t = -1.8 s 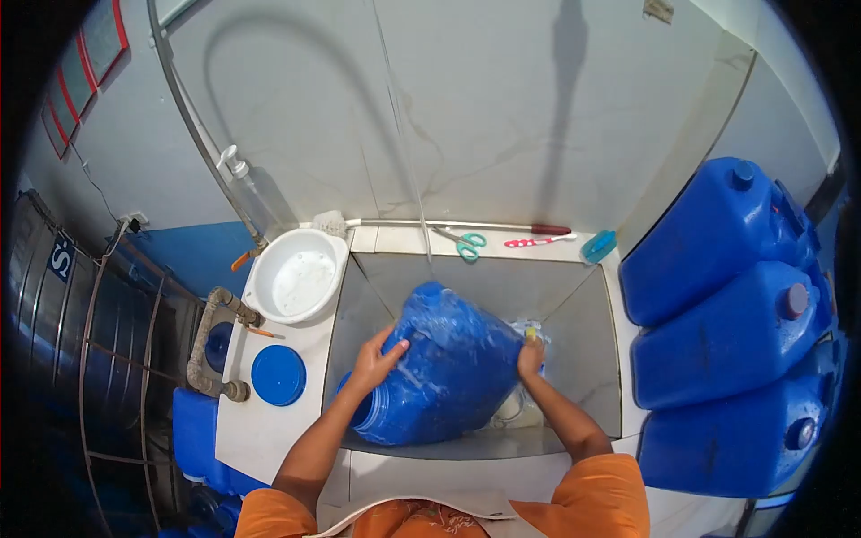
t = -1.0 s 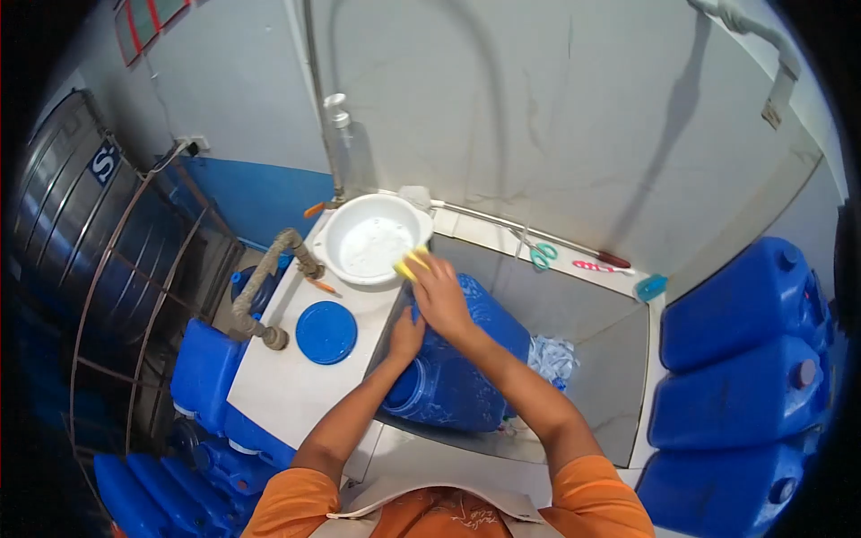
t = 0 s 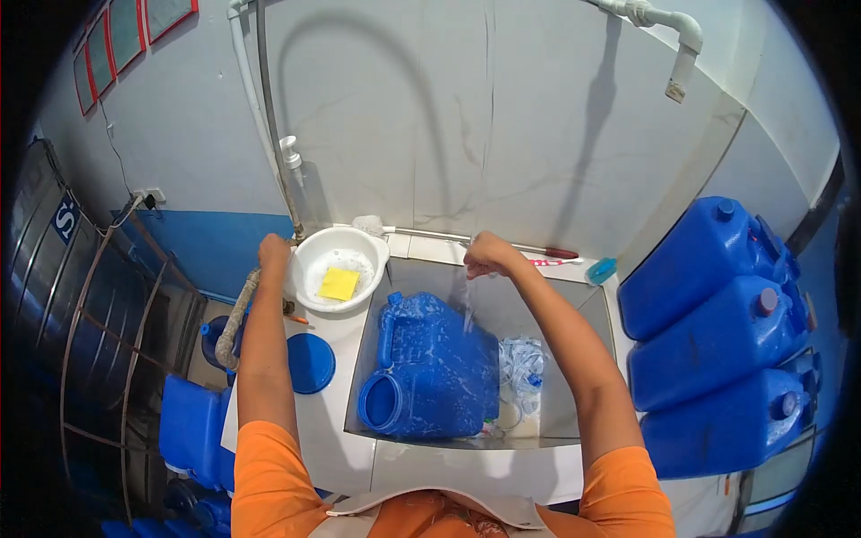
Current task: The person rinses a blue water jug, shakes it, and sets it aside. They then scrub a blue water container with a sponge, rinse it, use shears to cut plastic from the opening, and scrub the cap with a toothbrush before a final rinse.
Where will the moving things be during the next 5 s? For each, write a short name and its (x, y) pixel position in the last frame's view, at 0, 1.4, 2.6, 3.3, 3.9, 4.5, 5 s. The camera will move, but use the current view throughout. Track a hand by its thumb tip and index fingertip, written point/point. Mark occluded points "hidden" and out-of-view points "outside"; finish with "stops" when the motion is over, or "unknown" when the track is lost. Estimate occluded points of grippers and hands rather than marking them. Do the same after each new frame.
blue water jug: (430, 369) (483, 358) (472, 355) (480, 359) (445, 326) (389, 357) (374, 319)
left hand: (281, 238)/(279, 241) (459, 321)/(460, 311) (455, 317)/(446, 294) (464, 324)/(472, 338) (350, 397)/(378, 394) (255, 437)/(286, 421) (250, 419)/(275, 401)
right hand: (458, 259)/(466, 260) (475, 242)/(471, 248) (481, 248)/(476, 251) (485, 331)/(480, 296) (463, 164)/(484, 143) (455, 182)/(488, 173) (449, 134)/(488, 135)

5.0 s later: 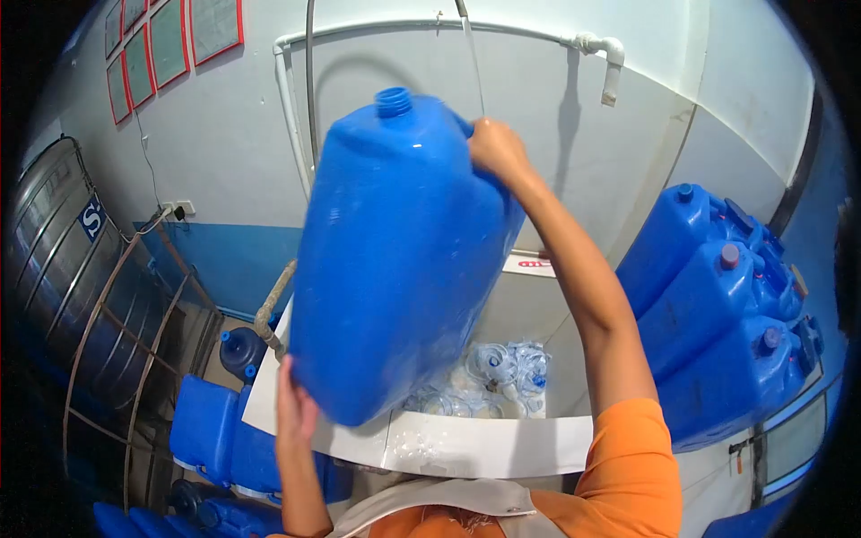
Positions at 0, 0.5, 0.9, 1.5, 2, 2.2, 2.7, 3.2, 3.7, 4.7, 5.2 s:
blue water jug: (401, 256) (467, 298) (543, 294) (515, 319) (509, 347) (506, 346) (494, 343) (469, 339) (479, 326) (475, 334) (466, 322)
left hand: (288, 357)/(310, 348) (295, 300)/(305, 277) (610, 255)/(585, 204) (349, 223)/(340, 234) (319, 246)/(315, 248) (322, 242)/(319, 247) (485, 339)/(478, 326) (442, 332)/(433, 324) (465, 294)/(456, 291) (460, 299)/(449, 315) (403, 337)/(414, 345)
right hand: (448, 144)/(475, 146) (561, 271)/(553, 266) (542, 331)/(535, 322) (604, 318)/(602, 308) (543, 317)/(571, 305) (533, 318)/(559, 301) (501, 271)/(509, 268) (479, 237)/(472, 239) (480, 236)/(472, 241) (472, 259)/(475, 259) (456, 278)/(461, 248)

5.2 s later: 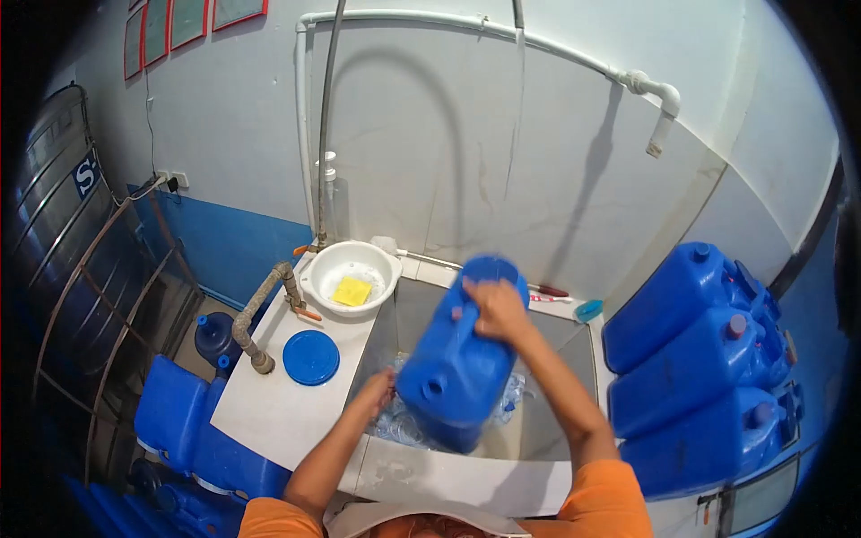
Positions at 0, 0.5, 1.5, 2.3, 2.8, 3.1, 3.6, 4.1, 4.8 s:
blue water jug: (460, 356) (423, 310) (411, 289) (446, 323) (557, 349) (577, 332) (521, 383) (478, 374) (482, 362)
left hand: (389, 360)/(400, 369) (293, 382)/(326, 385) (274, 373)/(292, 371) (258, 346)/(278, 327) (655, 326)/(639, 278) (690, 309)/(668, 266) (520, 345)/(509, 319) (470, 352)/(454, 344) (480, 324)/(469, 309)
right hand: (458, 313)/(468, 280) (483, 190)/(499, 187) (490, 181)/(504, 185) (544, 280)/(540, 268) (540, 371)/(527, 361) (551, 366)/(539, 356) (548, 353)/(567, 326) (484, 272)/(480, 278) (482, 266)/(477, 274)

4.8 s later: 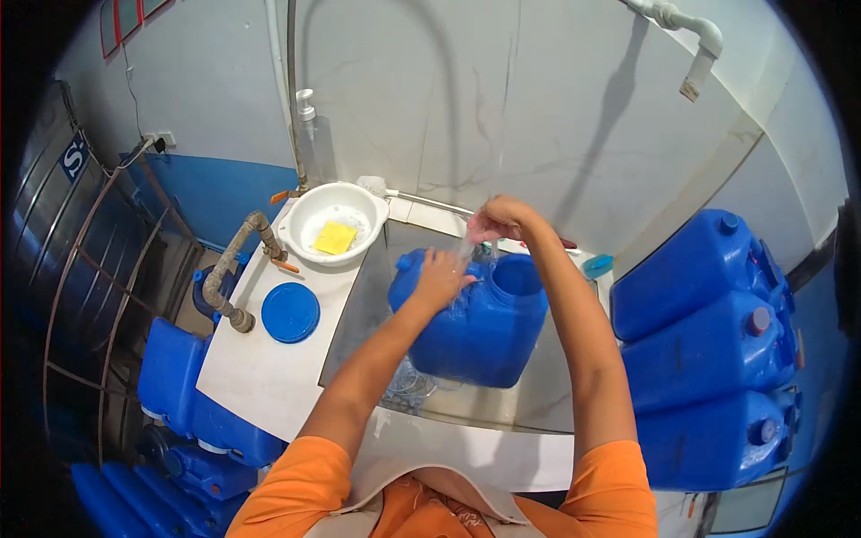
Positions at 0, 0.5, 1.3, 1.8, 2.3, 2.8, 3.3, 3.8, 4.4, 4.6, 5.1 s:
blue water jug: (474, 320) (474, 331) (462, 336) (458, 333) (412, 291) (394, 295) (540, 271) (577, 294) stops
left hand: (473, 277)/(462, 259) (469, 323)/(470, 293) (456, 308)/(430, 300) (386, 322)/(396, 325) (292, 372)/(326, 372) (227, 368)/(257, 359) (290, 209)/(298, 211) (285, 236)/(287, 238) (261, 226)/(264, 225) (261, 226)/(264, 226) (283, 253)/(278, 252)
right hand: (476, 211)/(470, 220) (478, 209)/(472, 214) (479, 248)/(476, 237) (462, 284)/(470, 252) (465, 139)/(487, 138) (547, 175)/(532, 174) (521, 328)/(508, 321) (517, 336)/(506, 330) stops

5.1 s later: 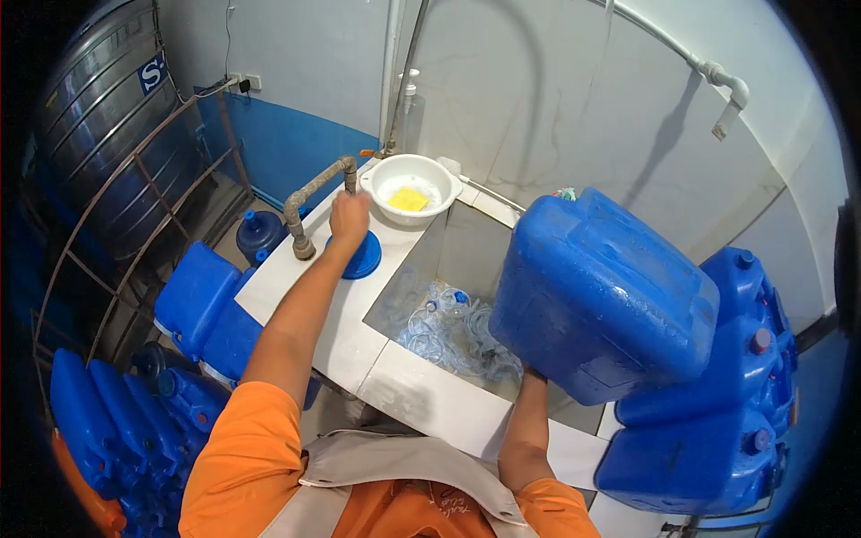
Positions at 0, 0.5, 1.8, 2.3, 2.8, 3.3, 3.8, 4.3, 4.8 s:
blue water jug: (603, 296) (610, 265) (502, 297) (376, 263) (364, 254) (369, 251) (369, 248) (361, 260) (372, 254)
teal-handled scissors: hidden hidden (542, 232) (519, 267) (605, 265) (570, 258) (570, 284) (568, 283) (591, 289)
left hand: (367, 194)/(360, 195) (436, 203)/(448, 195) (484, 289)/(475, 276) (247, 217)/(237, 190) (235, 215)/(227, 198) (238, 208)/(233, 195) (240, 202)/(237, 193) (238, 205)/(237, 199) (236, 210)/(236, 208)
right hand: (549, 323)/(540, 318) (556, 312)/(547, 308) (549, 236)/(551, 235) (527, 269)/(530, 268) (618, 277)/(618, 258) (583, 254)/(581, 248) (587, 296)/(596, 292) (584, 297)/(591, 279) (589, 298)/(601, 283)

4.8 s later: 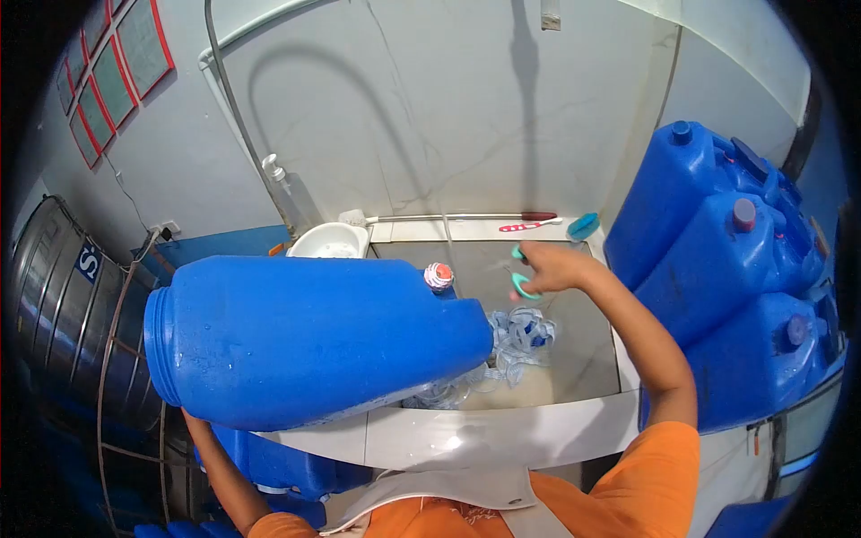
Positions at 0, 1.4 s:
blue water jug: (316, 340) (403, 333)
teal-handled scissors: (517, 272) (529, 314)
left hand: (192, 365)/(192, 362) (364, 327)/(350, 320)
right hand: (518, 283)/(525, 260) (532, 308)/(534, 301)

